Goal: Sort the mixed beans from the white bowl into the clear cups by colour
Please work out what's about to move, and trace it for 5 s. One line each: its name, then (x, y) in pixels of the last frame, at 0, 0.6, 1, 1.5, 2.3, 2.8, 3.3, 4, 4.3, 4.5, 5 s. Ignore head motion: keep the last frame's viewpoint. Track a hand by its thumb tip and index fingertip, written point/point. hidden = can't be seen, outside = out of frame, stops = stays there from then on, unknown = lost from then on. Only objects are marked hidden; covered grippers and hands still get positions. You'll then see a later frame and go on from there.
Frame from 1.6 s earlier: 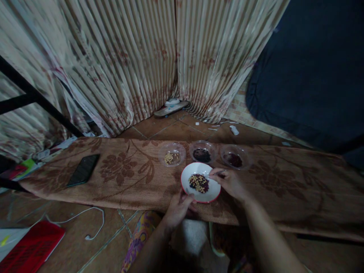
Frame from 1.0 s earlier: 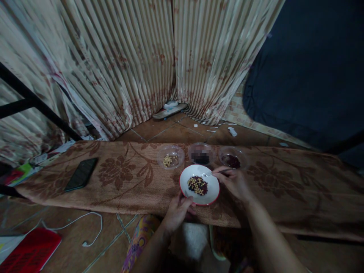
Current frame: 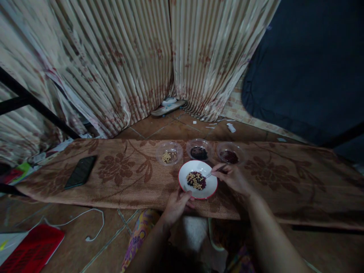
metal tweezers: (214, 172) (213, 172) (232, 162) (234, 160) (213, 171) (235, 160) (225, 165) (215, 172) (214, 170) (242, 157) (231, 162)
right hand: (212, 173)/(212, 174) (210, 173)/(211, 174) (225, 162)/(225, 163) (226, 161)/(226, 161) (209, 173)/(209, 174) (228, 160)/(229, 160) (220, 166)/(220, 167) (209, 174)/(209, 175) (213, 170)/(213, 170) (234, 157)/(234, 158) (222, 163)/(222, 162)

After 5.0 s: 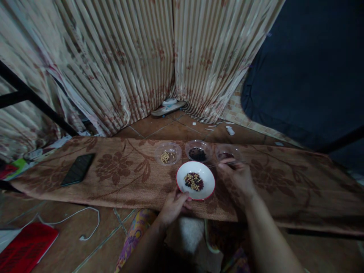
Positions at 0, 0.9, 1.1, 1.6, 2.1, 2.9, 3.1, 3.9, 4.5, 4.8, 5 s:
metal tweezers: (229, 164) (211, 173) (211, 173) (248, 160) (213, 171) (210, 173) (211, 172) (213, 160) (213, 176) stops
right hand: (220, 164)/(220, 164) (208, 175)/(208, 176) (210, 172)/(210, 174) (240, 156)/(241, 158) (209, 173)/(209, 173) (206, 174)/(206, 175) (208, 172)/(208, 173) (203, 162)/(204, 162) (209, 177)/(208, 177) stops

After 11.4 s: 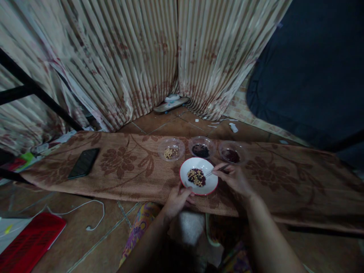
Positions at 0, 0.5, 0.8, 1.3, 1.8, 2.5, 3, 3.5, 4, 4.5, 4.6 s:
metal tweezers: (216, 170) (215, 170) (214, 171) (240, 160) (255, 159) (216, 170) (215, 170) (222, 166) (253, 157) (222, 168) (217, 170)
right hand: (213, 172)/(213, 172) (211, 173)/(211, 173) (211, 173)/(211, 173) (233, 159)/(233, 160) (244, 156)/(245, 159) (213, 171)/(213, 171) (212, 172)/(212, 172) (220, 165)/(220, 166) (244, 154)/(244, 156) (222, 167)/(222, 167) (216, 171)/(216, 171)

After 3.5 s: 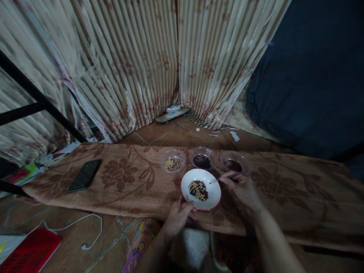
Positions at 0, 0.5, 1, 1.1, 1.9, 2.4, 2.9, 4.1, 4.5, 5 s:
metal tweezers: (224, 178) (256, 169) (225, 181) (219, 183) (218, 184) (216, 184) (218, 185) (220, 179) (216, 182) (215, 183)
right hand: (222, 178)/(223, 178) (247, 166)/(247, 168) (225, 180)/(225, 179) (218, 184)/(218, 183) (214, 186)/(214, 186) (213, 186)/(213, 186) (213, 186)/(213, 186) (220, 180)/(219, 179) (212, 183)/(211, 183) (210, 184)/(210, 183)

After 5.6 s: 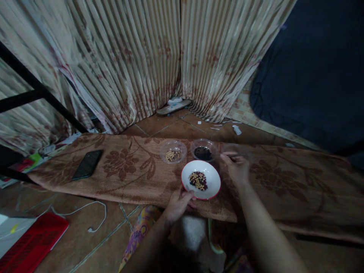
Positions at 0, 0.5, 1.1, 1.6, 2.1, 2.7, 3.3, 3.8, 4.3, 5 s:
metal tweezers: (226, 155) (219, 165) (214, 174) (214, 175) (214, 174) (215, 174) (225, 155) (217, 172) (214, 173) (213, 174)
right hand: (221, 156)/(221, 157) (215, 166)/(214, 167) (209, 178)/(208, 177) (209, 178)/(208, 178) (209, 178)/(209, 177) (210, 176)/(210, 176) (219, 154)/(219, 155) (211, 175)/(210, 176) (209, 176)/(208, 176) (209, 176)/(207, 176)

